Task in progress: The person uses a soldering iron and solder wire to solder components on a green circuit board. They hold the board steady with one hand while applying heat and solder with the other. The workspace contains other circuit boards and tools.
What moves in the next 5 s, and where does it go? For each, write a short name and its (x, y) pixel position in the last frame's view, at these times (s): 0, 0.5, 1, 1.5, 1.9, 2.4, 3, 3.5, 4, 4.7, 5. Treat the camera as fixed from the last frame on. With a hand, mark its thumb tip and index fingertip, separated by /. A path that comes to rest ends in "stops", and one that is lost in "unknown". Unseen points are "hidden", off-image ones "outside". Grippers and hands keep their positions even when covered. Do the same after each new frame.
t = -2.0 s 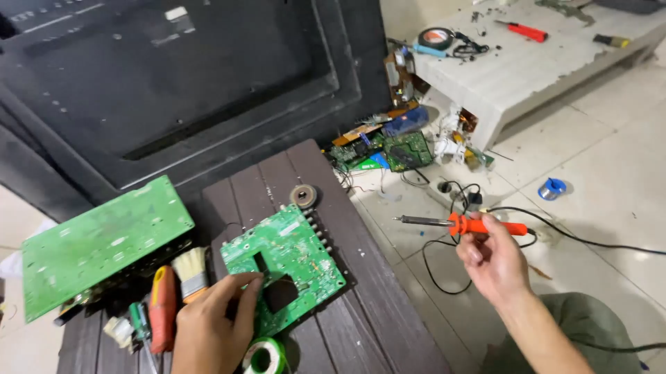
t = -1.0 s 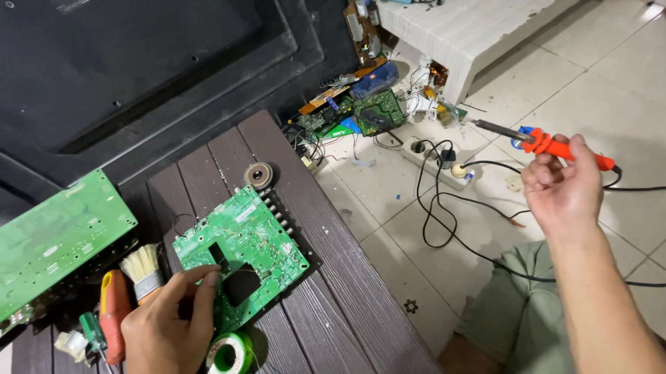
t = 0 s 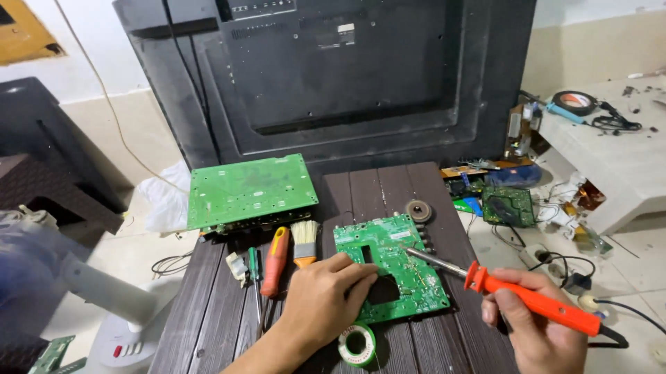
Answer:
orange-handled soldering iron: (489, 283) (489, 286) (499, 256) (481, 267) (478, 267) (477, 268) (481, 268) (477, 268) (472, 276) stops
left hand: (374, 275)/(376, 269) (368, 274)/(370, 270) (355, 269)/(356, 269) (354, 270)/(355, 269) stops
right hand: (505, 289)/(498, 276) (490, 293)/(498, 290) (517, 243)/(509, 255) (495, 253)/(490, 259) (492, 254)/(488, 259) (490, 253)/(487, 259) (497, 253)/(492, 261) (491, 254)/(487, 261) (484, 268)/(486, 274) stops

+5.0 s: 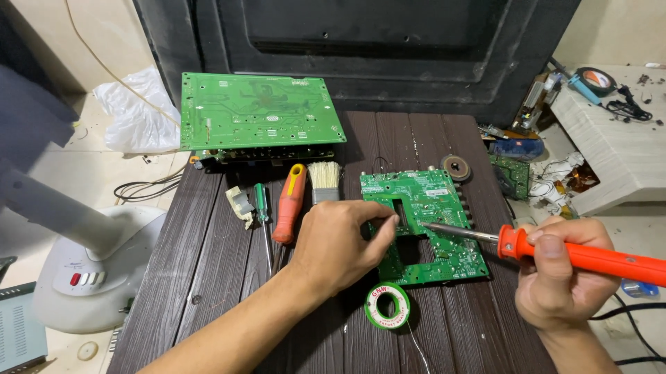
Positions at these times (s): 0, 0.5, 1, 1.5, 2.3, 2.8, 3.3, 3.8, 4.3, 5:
orange-handled soldering iron: (527, 245) (534, 245) (530, 240) (526, 243) (523, 248) (518, 253) (516, 257) (517, 258) (512, 262) (506, 266)
left hand: (394, 221)/(393, 220) (394, 222)/(393, 221) (393, 221)/(392, 219) (395, 217)/(393, 215) (389, 222)/(390, 218) (387, 221)/(388, 218) (389, 220)/(386, 219) (388, 218)/(384, 222) (387, 215)/(382, 224) (386, 213)/(379, 224)
right hand: (549, 239)/(546, 241) (561, 235)/(555, 237) (554, 228)/(549, 233) (546, 232)/(551, 234) (539, 242)/(561, 242) (534, 251)/(559, 248) (528, 264)/(537, 253) (534, 264)/(544, 244) (526, 280)/(527, 254) (517, 279)/(510, 265)

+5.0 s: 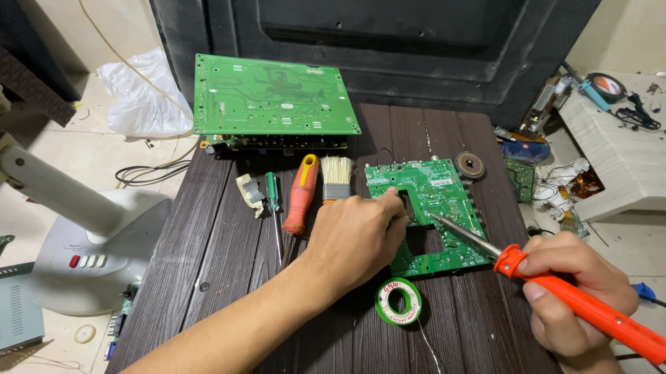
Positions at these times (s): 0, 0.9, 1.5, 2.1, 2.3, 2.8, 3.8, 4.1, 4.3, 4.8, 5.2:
orange-handled soldering iron: (522, 268) (532, 261) (528, 222) (500, 200) (490, 193) (513, 193) (535, 220) (538, 223) (537, 224) (535, 225) (531, 239)
left hand: (400, 209)/(392, 220) (400, 212)/(391, 218) (400, 212)/(394, 212) (399, 212)/(392, 212) (399, 214)/(390, 211) (401, 212)/(399, 208) (400, 208)/(401, 210) (398, 210)/(399, 211) (397, 210)/(379, 227) (397, 208)/(381, 224) (402, 205)/(396, 211)
right hand: (533, 281)/(526, 267) (552, 283)/(542, 260) (551, 201)/(532, 209) (493, 170)/(492, 194) (478, 168)/(495, 202) (522, 164)/(509, 183) (569, 196)/(542, 214) (572, 200)/(547, 219) (573, 200)/(547, 220) (563, 203)/(543, 223) (543, 223)/(529, 245)

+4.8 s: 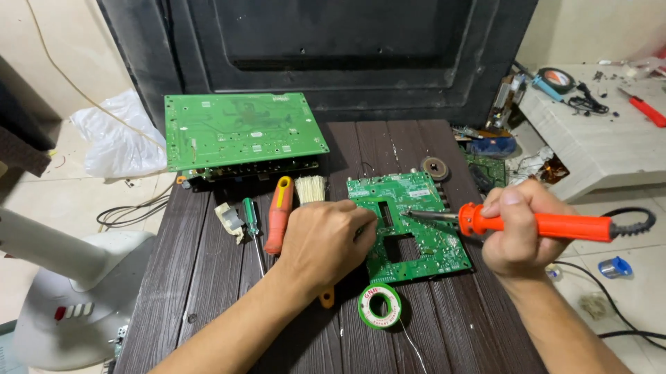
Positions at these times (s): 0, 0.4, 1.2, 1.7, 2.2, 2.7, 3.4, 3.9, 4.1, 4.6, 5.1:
orange-handled soldering iron: (491, 220) (484, 233) (491, 234) (489, 232) (482, 215) (475, 223) (469, 231) (462, 237) (464, 239) (465, 241) (453, 263)
left hand: (368, 220)/(355, 236) (372, 216)/(367, 222) (371, 215)/(368, 219) (371, 216)/(368, 216) (366, 220)/(363, 217) (358, 224)/(360, 221) (357, 232)/(366, 219) stops
right hand: (510, 197)/(498, 218) (490, 218)/(484, 240) (512, 227)/(498, 228) (508, 225)/(492, 224) (517, 228)/(490, 203) (512, 233)/(472, 215) (503, 237)/(465, 225) (492, 238)/(456, 233) (494, 235)/(458, 233) (477, 233)/(458, 235) (453, 265)/(439, 269)

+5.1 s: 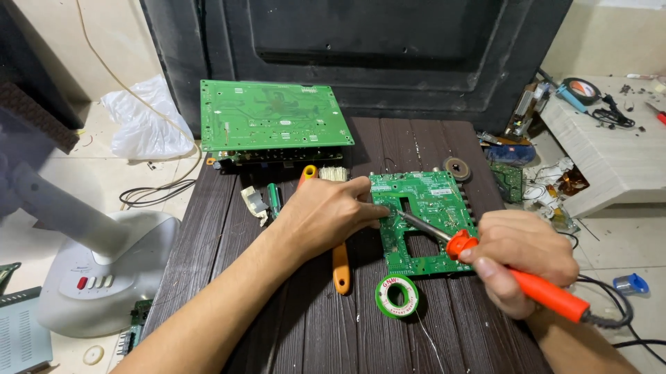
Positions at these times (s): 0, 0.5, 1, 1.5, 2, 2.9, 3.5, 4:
orange-handled soldering iron: (478, 255) (491, 242) (490, 240) (489, 238) (490, 237) (495, 239) (486, 224) (459, 228)
left hand: (377, 225)/(383, 210) (379, 224)/(382, 213) (380, 221)/(378, 214) (377, 222)/(370, 218) (379, 221)/(375, 220) (371, 216)/(374, 220) (367, 214)/(365, 222) (371, 212)/(367, 218)
right hand: (479, 256)/(463, 261) (504, 235)/(488, 236) (503, 235)/(486, 234) (499, 232)/(486, 232) (501, 231)/(486, 228) (512, 234)/(495, 229) (495, 218)/(477, 218) (447, 231)/(470, 245)

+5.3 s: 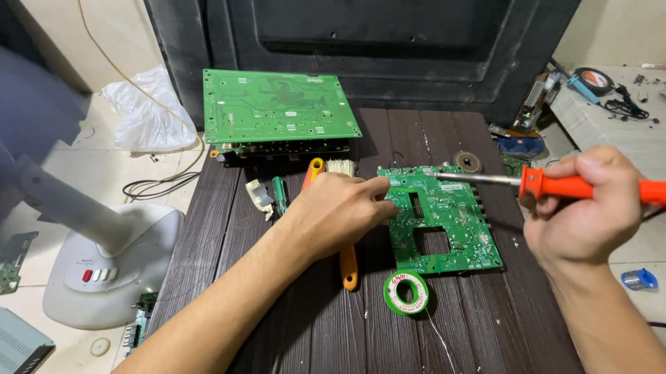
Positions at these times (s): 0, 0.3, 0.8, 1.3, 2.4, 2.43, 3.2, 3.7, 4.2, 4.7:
orange-handled soldering iron: (549, 185) (540, 166) (512, 192) (509, 196) (500, 179) (502, 175) (502, 177) (524, 194) (523, 215) (511, 227)
green spool of solder wire: (406, 292) (406, 292) (406, 292) (406, 292) (406, 292) (406, 292) (402, 294) (377, 196) (360, 168) (359, 163)
left hand: (375, 208)/(368, 216) (376, 207)/(368, 216) (388, 213)/(376, 211) (393, 208)/(380, 210) (365, 196)/(356, 186) (360, 195)/(346, 187) (405, 312)/(404, 257) (383, 223)/(399, 180) (374, 202)/(368, 157) (371, 186)/(370, 150)
right hand: (592, 166)/(570, 180) (581, 145)/(552, 162) (539, 178)/(507, 184) (534, 181)/(507, 190) (537, 166)/(498, 165) (530, 168)/(496, 165) (495, 182)/(479, 172) (551, 181)/(511, 189) (555, 198)/(513, 214) (531, 209)/(496, 224)

